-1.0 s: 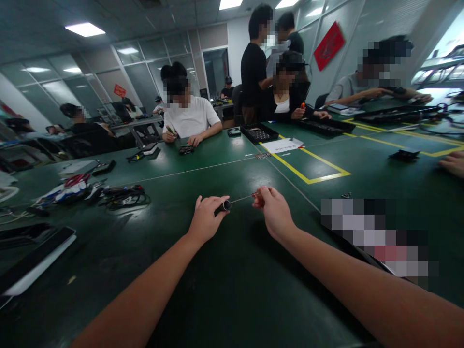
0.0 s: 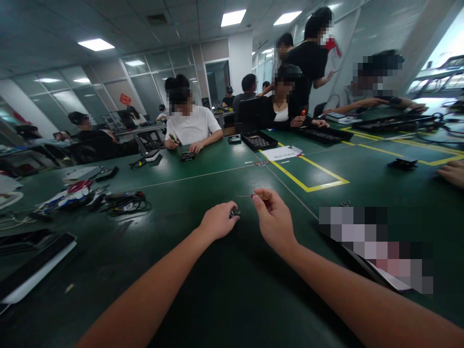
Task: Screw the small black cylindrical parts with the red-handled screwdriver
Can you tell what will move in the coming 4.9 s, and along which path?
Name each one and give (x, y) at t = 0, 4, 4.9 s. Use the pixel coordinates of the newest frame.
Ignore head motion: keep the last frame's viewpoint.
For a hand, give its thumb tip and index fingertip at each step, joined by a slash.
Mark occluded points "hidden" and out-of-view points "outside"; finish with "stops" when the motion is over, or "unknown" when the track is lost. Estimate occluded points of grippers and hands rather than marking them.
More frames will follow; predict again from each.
red-handled screwdriver: (252, 196) (248, 202) (243, 207)
right hand: (254, 196)/(253, 192) (248, 201)/(246, 199) (244, 204)/(241, 202)

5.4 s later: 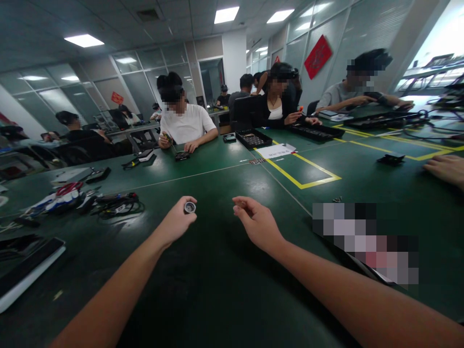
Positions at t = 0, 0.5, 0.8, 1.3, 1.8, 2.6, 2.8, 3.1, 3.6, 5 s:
small black cylinder with silver rim: (189, 208) (215, 216) (215, 215) (214, 215) (213, 216) (213, 216) (212, 215) (210, 212) (214, 216) (215, 217)
left hand: (193, 216)/(196, 204) (217, 219)/(221, 210) (218, 220)/(222, 208) (218, 220)/(221, 208) (217, 219)/(220, 207) (218, 220)/(220, 207) (218, 219)/(219, 206) (216, 216)/(216, 202) (219, 220)/(220, 207) (221, 221)/(223, 207)
right hand: (235, 208)/(231, 202) (238, 205)/(237, 207) (238, 204)/(236, 203) (235, 210)/(232, 207) (238, 207)/(231, 206) (238, 208)/(230, 206) (238, 207)/(232, 204) (236, 209)/(233, 204) (238, 204)/(236, 212) (244, 198)/(239, 209)

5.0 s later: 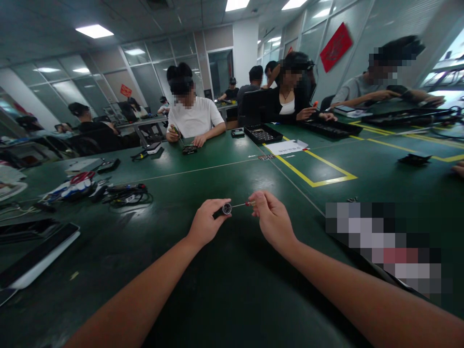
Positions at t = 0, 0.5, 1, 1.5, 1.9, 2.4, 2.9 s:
red-handled screwdriver: (248, 204) (248, 205) (254, 200) (251, 203) (245, 212) (245, 216) (248, 212)
small black cylinder with silver rim: (223, 211) (223, 210) (221, 209) (220, 205) (237, 203) hidden hidden
small round black insert: hidden hidden (234, 215) (234, 215) (234, 215) (272, 208) hidden
left hand: (229, 214)/(231, 201) (228, 214)/(231, 201) (226, 212)/(229, 200) (225, 209)/(226, 197) (243, 210)/(243, 209) (274, 208)/(274, 207) (215, 189)/(218, 189)
right hand: (255, 193)/(249, 203) (255, 195)/(249, 201) (260, 188)/(258, 197) (259, 188)/(255, 196) (245, 220)/(234, 210) (244, 222)/(235, 213) (245, 218)/(236, 209)

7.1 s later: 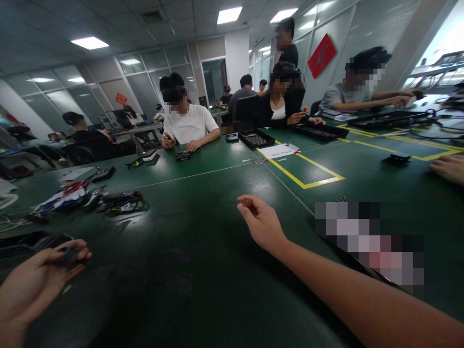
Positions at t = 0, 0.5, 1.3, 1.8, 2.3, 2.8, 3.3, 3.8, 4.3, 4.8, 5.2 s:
red-handled screwdriver: (241, 202) (242, 202) (237, 205) (236, 206) (236, 209) (236, 210) (239, 211) (248, 202) (242, 203) stops
small black cylinder with silver rim: (69, 257) (187, 203) (218, 209) stops
left hand: (70, 255)/(82, 246) (189, 203)/(193, 202) (223, 213)/(223, 206) stops
right hand: (239, 205)/(236, 201) (241, 204)/(237, 200) (239, 204)/(238, 201) (239, 206)/(236, 203) (240, 204)/(235, 210) (239, 205)/(233, 210) (243, 204)/(236, 203) (255, 192)/(252, 198) (245, 196)/(243, 200) (247, 200)/(239, 201) (245, 198)/(243, 199)

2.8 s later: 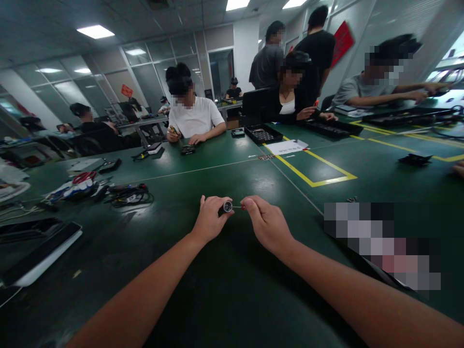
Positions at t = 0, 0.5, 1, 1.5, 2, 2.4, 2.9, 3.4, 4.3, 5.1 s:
red-handled screwdriver: (242, 206) (245, 206) (255, 198) (248, 199) (247, 202) (245, 200) (251, 198) (249, 199) stops
right hand: (246, 200)/(240, 206) (250, 200)/(243, 198) (263, 188)/(259, 194) (252, 192)/(250, 196) (254, 196)/(245, 197) (252, 194)/(250, 195) (257, 190)/(255, 195) (256, 191)/(252, 195) (253, 193)/(246, 197) (252, 196)/(251, 197)

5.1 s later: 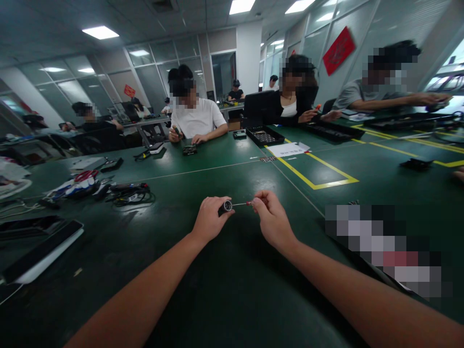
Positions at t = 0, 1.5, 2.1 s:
small black cylinder with silver rim: (225, 207) (223, 208) (214, 198)
left hand: (232, 211)/(231, 200) (230, 212)/(229, 202) (222, 199)/(221, 196)

